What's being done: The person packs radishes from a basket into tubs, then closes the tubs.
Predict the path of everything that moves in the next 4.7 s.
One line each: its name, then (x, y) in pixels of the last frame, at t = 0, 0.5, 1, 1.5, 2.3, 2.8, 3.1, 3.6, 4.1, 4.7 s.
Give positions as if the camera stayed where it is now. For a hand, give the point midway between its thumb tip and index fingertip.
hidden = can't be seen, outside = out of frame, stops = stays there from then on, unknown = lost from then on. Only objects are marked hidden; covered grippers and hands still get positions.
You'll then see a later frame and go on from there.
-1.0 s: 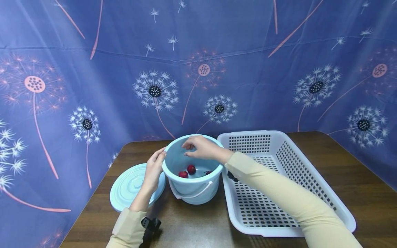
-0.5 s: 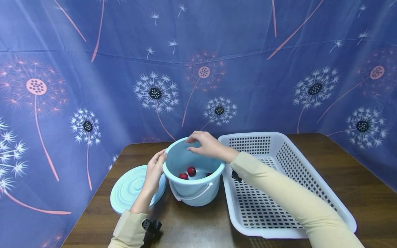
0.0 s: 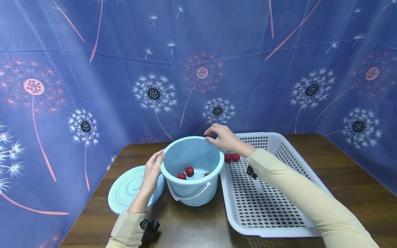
red radish: (236, 157) (236, 157) (236, 157) (236, 157) (236, 157) (236, 157) (237, 158) (237, 158) (239, 157) (236, 147)
right hand: (209, 137) (225, 139) (232, 142) (235, 150) (239, 156) (239, 159) (240, 161) (240, 162) (243, 160) (240, 151)

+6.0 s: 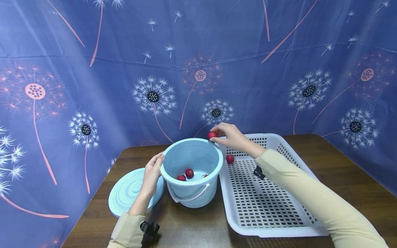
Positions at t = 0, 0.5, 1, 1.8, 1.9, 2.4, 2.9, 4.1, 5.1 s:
red radish: (212, 136) (199, 139) (190, 144) (182, 153) (183, 155) (198, 172) stops
right hand: (214, 137) (201, 141) (191, 146) (183, 156) (183, 157) (184, 157) (183, 155) (215, 139) (232, 147)

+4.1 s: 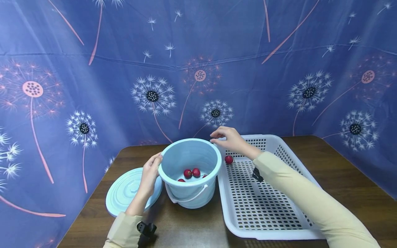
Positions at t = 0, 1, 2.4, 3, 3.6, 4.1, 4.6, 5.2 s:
red radish: (229, 160) (229, 160) (229, 160) (229, 158) (227, 145) (224, 134) (212, 131) (195, 141)
right hand: (215, 140) (231, 148) (233, 162) (232, 160) (231, 146) (227, 134) (214, 132) (197, 142)

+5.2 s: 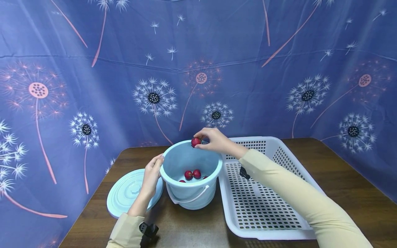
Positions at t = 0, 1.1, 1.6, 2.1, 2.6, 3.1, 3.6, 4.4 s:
red radish: (196, 143) (181, 158) (180, 178) stops
light blue round lid: (135, 194) (135, 194) (135, 194) (135, 194) (135, 194) (135, 194) (135, 194) (131, 207)
left hand: (166, 156) (166, 156) (166, 156) (166, 156) (166, 156) (149, 160) (124, 177) (117, 190)
right hand: (198, 143) (183, 158) (183, 155) (183, 152) (185, 146) (172, 153) (151, 172) (148, 200)

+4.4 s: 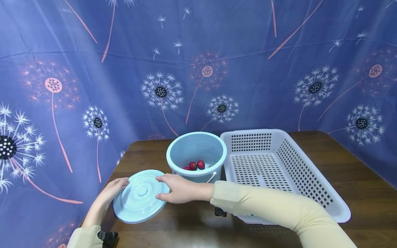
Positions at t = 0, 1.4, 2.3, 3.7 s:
light blue round lid: (141, 196) (138, 190) (141, 166) hidden
left hand: (128, 181) (118, 186) (125, 170) unknown
right hand: (158, 189) (158, 186) (148, 158) unknown

